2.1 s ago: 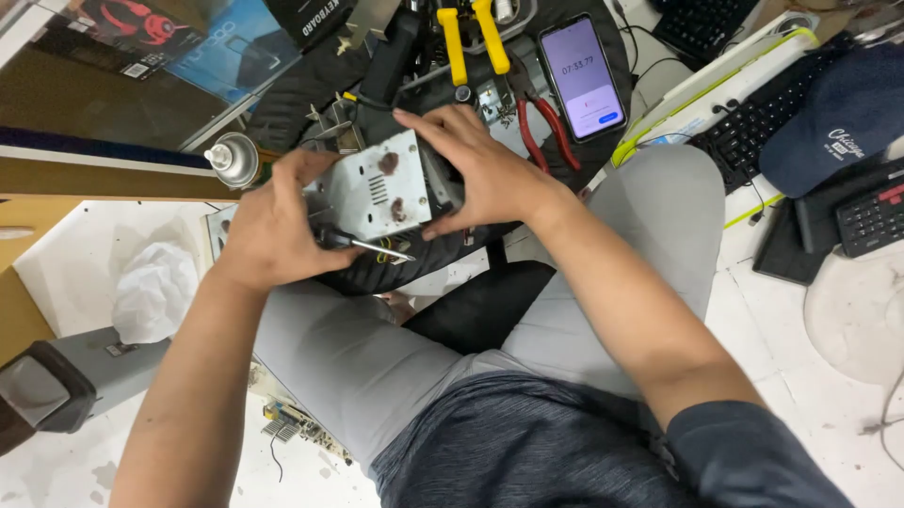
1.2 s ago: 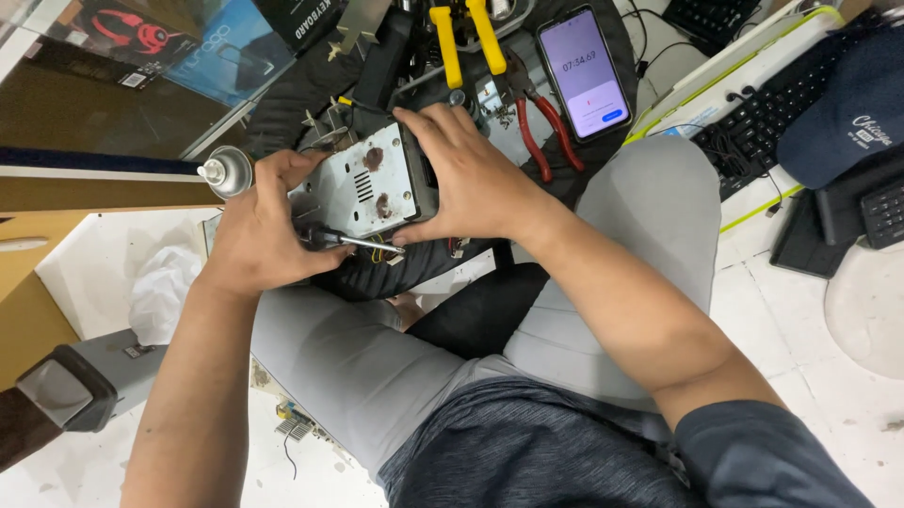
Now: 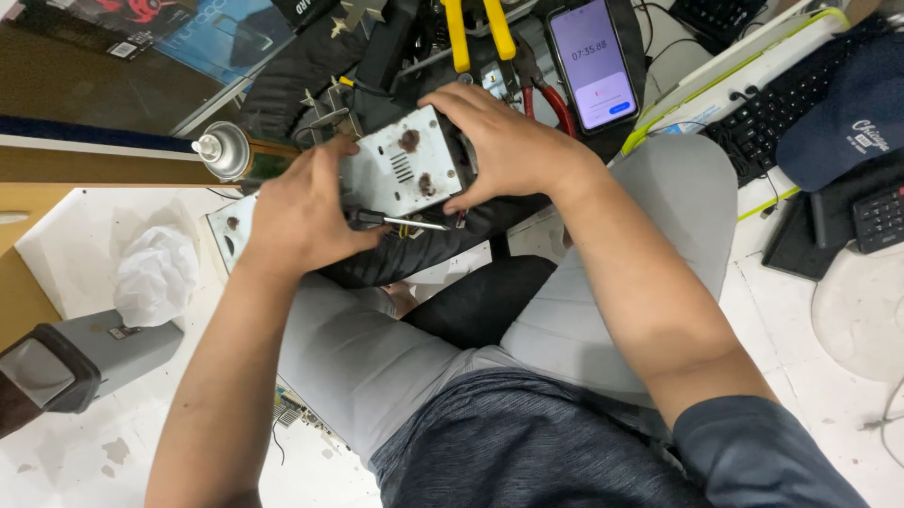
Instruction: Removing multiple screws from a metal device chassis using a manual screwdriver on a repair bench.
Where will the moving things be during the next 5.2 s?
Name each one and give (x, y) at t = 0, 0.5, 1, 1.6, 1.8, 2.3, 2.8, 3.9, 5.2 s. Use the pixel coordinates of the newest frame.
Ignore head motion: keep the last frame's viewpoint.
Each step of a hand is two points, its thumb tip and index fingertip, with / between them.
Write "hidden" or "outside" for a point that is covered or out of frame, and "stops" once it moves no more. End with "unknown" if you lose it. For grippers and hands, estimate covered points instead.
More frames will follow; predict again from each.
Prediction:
long metal device chassis: (353, 183) (369, 182) (371, 183) (313, 209) stops
dark-handled screwdriver: (376, 219) (389, 214) (390, 214) (398, 237) (408, 239) (347, 24) (371, 27) (418, 35) (428, 67)
left hand: (378, 234)/(342, 149) (397, 223)/(361, 155) (407, 229)/(367, 151) (410, 258)/(399, 207) (406, 257)/(414, 206) (370, 27)/outside (398, 23)/outside (432, 20)/(389, 93) (488, 64)/(439, 87)
right hand: (448, 216)/(421, 106) (458, 209)/(431, 101) (456, 210)/(427, 97) (483, 119)/(464, 93) (440, 222)/(414, 197) (445, 107)/(459, 95) (436, 108)/(453, 105) (457, 114)/(470, 121) (472, 103)/(477, 103)

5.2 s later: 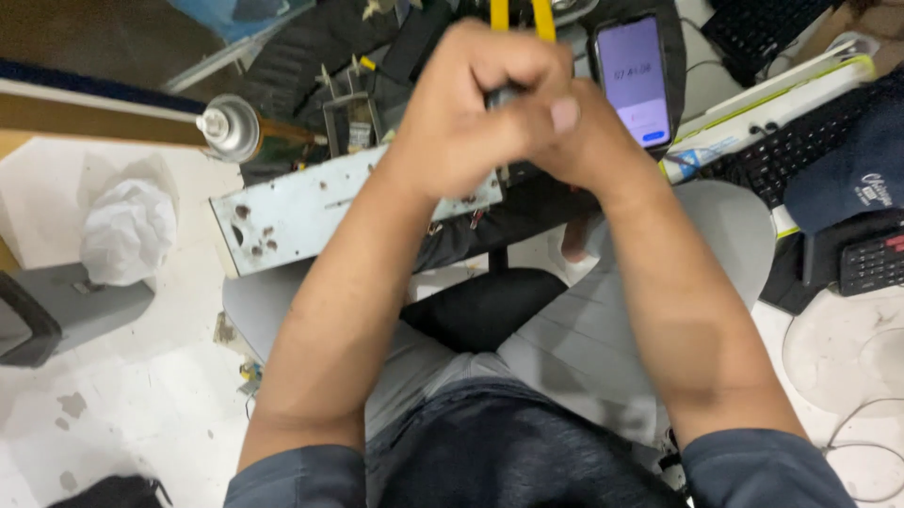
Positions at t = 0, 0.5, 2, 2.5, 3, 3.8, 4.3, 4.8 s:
dark-handled screwdriver: (503, 99) (470, 168) (463, 178) (575, 98) (494, 275) (486, 162) (520, 183) (500, 194)
left hand: (575, 110)/(510, 120) (444, 160)/(475, 147) (417, 163)/(490, 128) (469, 295)/(484, 294) (382, 309)/(406, 249) (489, 189)/(499, 107) (492, 216)/(548, 140) (523, 193)/(469, 180)
right hand: (514, 116)/(517, 115) (489, 179)/(522, 179) (504, 167)/(511, 174) (593, 150)/(577, 124) (495, 291)/(504, 268) (526, 158)/(559, 191) (535, 176)/(547, 199) (515, 175)/(509, 169)

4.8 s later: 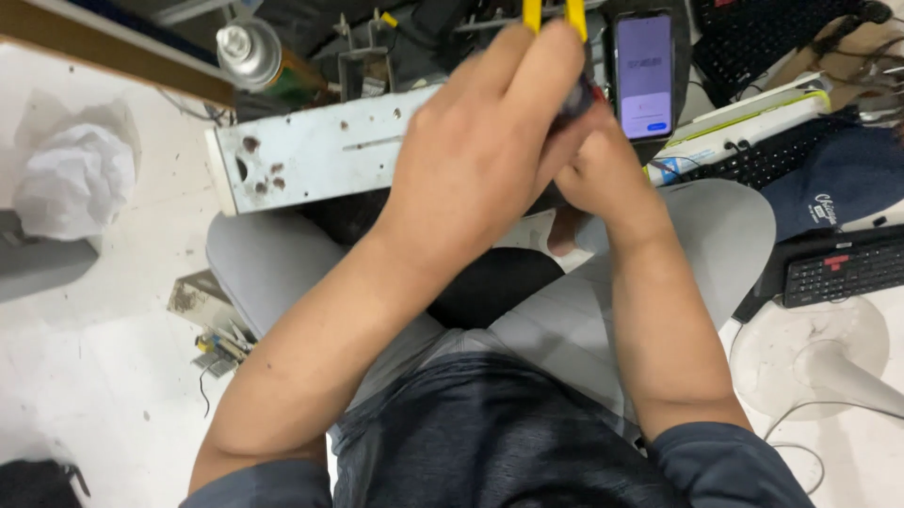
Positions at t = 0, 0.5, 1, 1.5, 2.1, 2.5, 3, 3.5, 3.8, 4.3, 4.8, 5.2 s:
left hand: (593, 108)/(553, 81) (584, 140)/(533, 110) (523, 130)/(533, 132) (534, 124)/(543, 123) (530, 107)/(543, 110) (636, 95)/(515, 124) unknown
right hand: (546, 132)/(539, 127) (550, 158)/(564, 176) (566, 148)/(564, 161) (554, 144)/(562, 156) (553, 130)/(584, 143) (548, 123)/(604, 150) (555, 82)/(574, 104) (543, 76)/(562, 85) (546, 82)/(576, 92) (523, 81)/(535, 86) (532, 90)/(555, 107) (518, 98)/(515, 107)

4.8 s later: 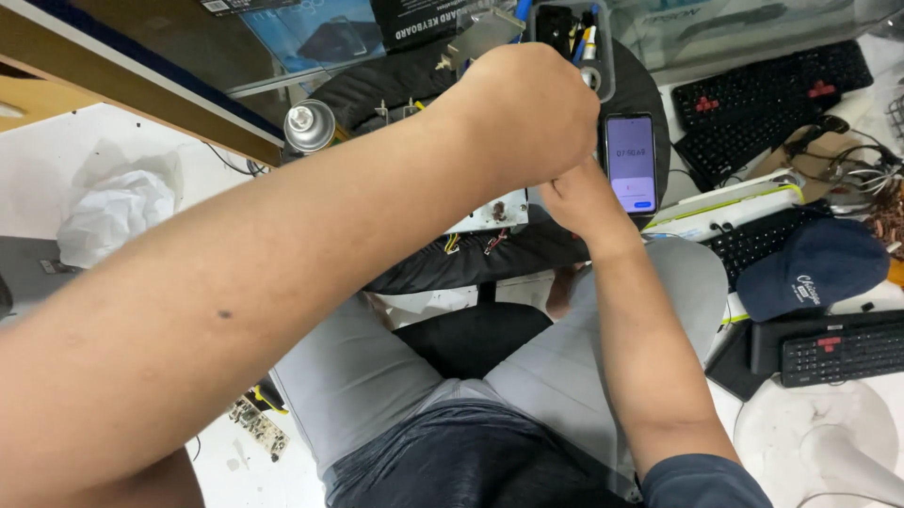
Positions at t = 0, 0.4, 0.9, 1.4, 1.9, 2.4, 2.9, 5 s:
left hand: (518, 134)/(515, 156) (535, 135)/(537, 108) (594, 126)/(536, 113) (570, 120)/(527, 115) (617, 84)/(549, 93) (603, 102)/(543, 97) (619, 98)/(562, 98) unknown
right hand: (540, 164)/(559, 179) (528, 169)/(525, 176) (519, 175)/(531, 163) (520, 165)/(544, 167) (524, 141)/(541, 132) (538, 150)/(541, 150) (552, 148)/(538, 152) (549, 157)/(561, 175)

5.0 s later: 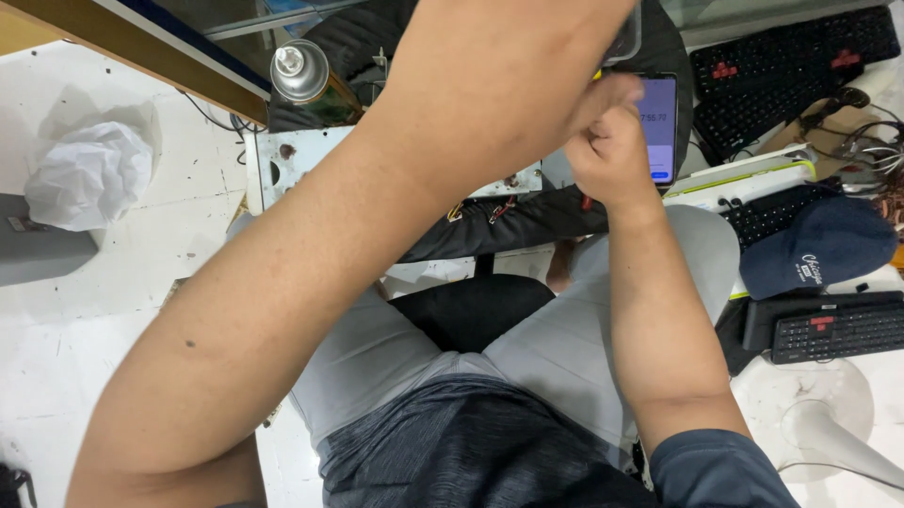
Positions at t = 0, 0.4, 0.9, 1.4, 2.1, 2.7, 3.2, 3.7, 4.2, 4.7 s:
long metal device chassis: (304, 155) (304, 155) (304, 155) (304, 155) (304, 155) (304, 155) (395, 165) (415, 155) stops
dark-handled screwdriver: hidden (442, 25) (438, 245) (429, 251) (485, 250) (450, 238) stops
right hand: (568, 119)/(581, 140) (538, 128)/(534, 117) (544, 124)/(536, 119) (535, 125)/(518, 128) (531, 130)/(530, 121) (533, 135)/(531, 111) (547, 195)/(543, 96) (520, 205)/(529, 102) (529, 210)/(540, 108) (525, 213)/(541, 100)

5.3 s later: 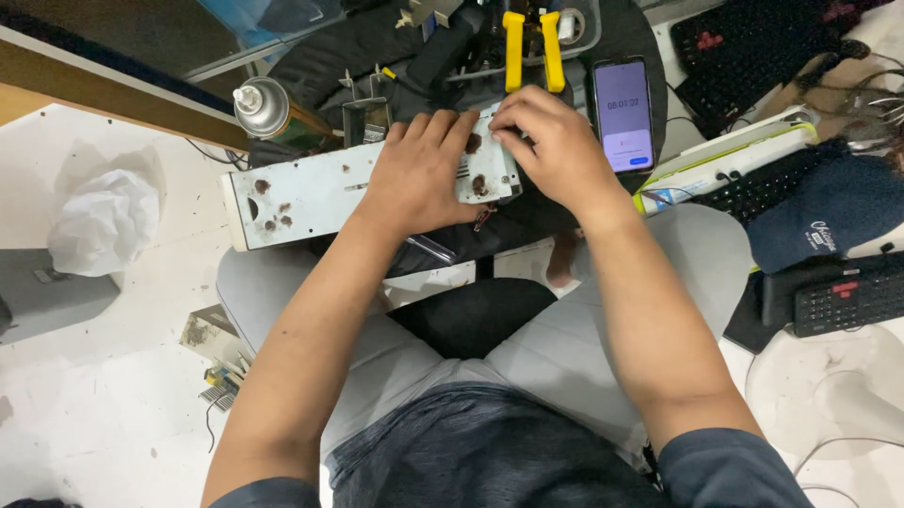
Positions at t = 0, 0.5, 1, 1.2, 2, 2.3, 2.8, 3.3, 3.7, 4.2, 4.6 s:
left hand: (483, 211)/(474, 112) (488, 213)/(475, 107) (483, 211)/(473, 112) (485, 214)/(473, 113) (481, 216)/(472, 116) (480, 219)/(472, 119) (476, 221)/(471, 122) stops
right hand: (496, 133)/(493, 127) (496, 131)/(491, 125) (488, 132)/(502, 126) (504, 133)/(487, 125) (504, 188)/(502, 178) (500, 185)/(507, 182) (496, 197)/(503, 188) (505, 187)/(491, 186) (494, 189)/(498, 183) (496, 194)/(495, 194) (495, 190)/(504, 185)

